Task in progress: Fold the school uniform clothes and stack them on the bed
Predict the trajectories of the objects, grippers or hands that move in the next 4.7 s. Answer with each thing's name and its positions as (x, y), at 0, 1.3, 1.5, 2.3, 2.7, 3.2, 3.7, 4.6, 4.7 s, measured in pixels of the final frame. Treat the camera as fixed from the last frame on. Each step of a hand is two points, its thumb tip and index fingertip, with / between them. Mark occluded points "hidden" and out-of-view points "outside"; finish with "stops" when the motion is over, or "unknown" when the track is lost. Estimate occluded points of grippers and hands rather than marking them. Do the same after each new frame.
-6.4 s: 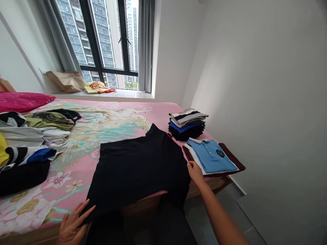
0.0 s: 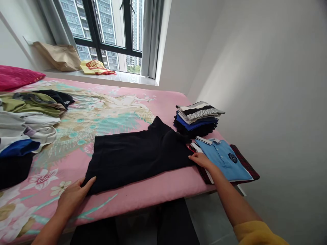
dark navy long-sleeved top: (141, 155) (143, 167) (142, 164) (140, 166) (139, 164) (138, 164) (139, 164) (140, 158) (140, 154)
left hand: (96, 177)/(93, 179) (86, 184)/(86, 186) (85, 184)/(84, 187) (125, 199)/(127, 181) (126, 197)/(127, 180) (122, 196)/(121, 179) (122, 196)/(121, 179) (181, 134)/(181, 133) (186, 138)/(186, 135)
right hand: (188, 155)/(193, 159) (179, 154)/(181, 153) (183, 152)/(184, 150) (170, 189)/(173, 172) (187, 185)/(186, 172) (188, 161)/(188, 161) (176, 181)/(173, 171) (171, 176)/(167, 166) (171, 176)/(167, 165)

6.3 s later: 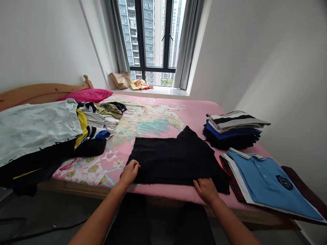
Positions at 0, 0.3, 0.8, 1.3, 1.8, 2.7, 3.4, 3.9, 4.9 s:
left hand: (138, 165)/(140, 165) (141, 171)/(143, 171) (142, 171)/(144, 170) (143, 169)/(143, 170) (134, 168)/(134, 165) (138, 161)/(137, 165) (140, 159)/(136, 165) (139, 162)/(134, 167) (138, 163)/(134, 168)
right hand: (195, 180)/(196, 182) (195, 180)/(196, 183) (195, 181)/(196, 184) (195, 180)/(196, 182) (195, 181)/(196, 183) (195, 181)/(196, 183) (195, 180)/(195, 181) (195, 179)/(196, 181) (194, 174)/(198, 165)

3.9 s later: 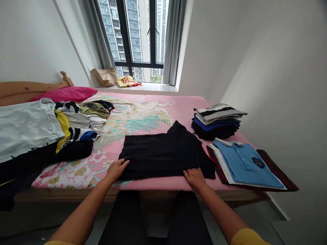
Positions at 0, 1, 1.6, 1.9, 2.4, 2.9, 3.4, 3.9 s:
dark navy long-sleeved top: (163, 155) (163, 155) (161, 155) (161, 155) (161, 154) (161, 160) (159, 160) (157, 163)
left hand: (129, 160)/(124, 166) (128, 161)/(124, 167) (141, 163)/(142, 155) (139, 178)/(138, 162) (120, 174)/(132, 164) (117, 184)/(129, 171) (143, 164)/(143, 156) (140, 147)/(138, 141)
right hand: (184, 170)/(186, 172) (184, 166)/(187, 157) (172, 164)/(171, 154) (179, 173)/(176, 160) (200, 171)/(190, 162) (200, 181)/(189, 169) (171, 164)/(170, 156) (169, 147)/(171, 141)

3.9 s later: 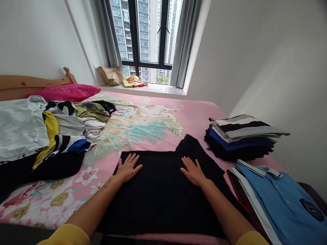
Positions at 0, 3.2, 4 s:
dark navy long-sleeved top: (163, 191) (165, 197) (167, 201)
left hand: (142, 166)/(140, 156) (118, 180)/(127, 178) (137, 183)/(141, 170)
right hand: (181, 168)/(181, 159) (256, 185)/(250, 181) outside

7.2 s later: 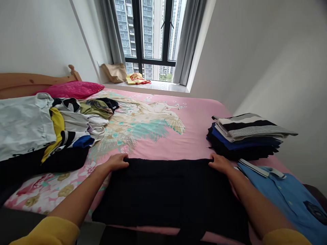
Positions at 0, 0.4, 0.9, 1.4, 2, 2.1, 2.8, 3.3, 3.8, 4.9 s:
left hand: (126, 164)/(128, 162) (139, 166)/(143, 157) (143, 170)/(144, 159) (146, 159)/(147, 155) (147, 158)/(147, 155) (148, 159)/(148, 154) (170, 242)/(172, 242) outside outside outside
right hand: (211, 164)/(210, 161) (193, 161)/(189, 154) (193, 166)/(190, 159) (179, 157)/(182, 158) (188, 167)/(187, 160) (195, 177)/(192, 169) (199, 181)/(197, 171) stops

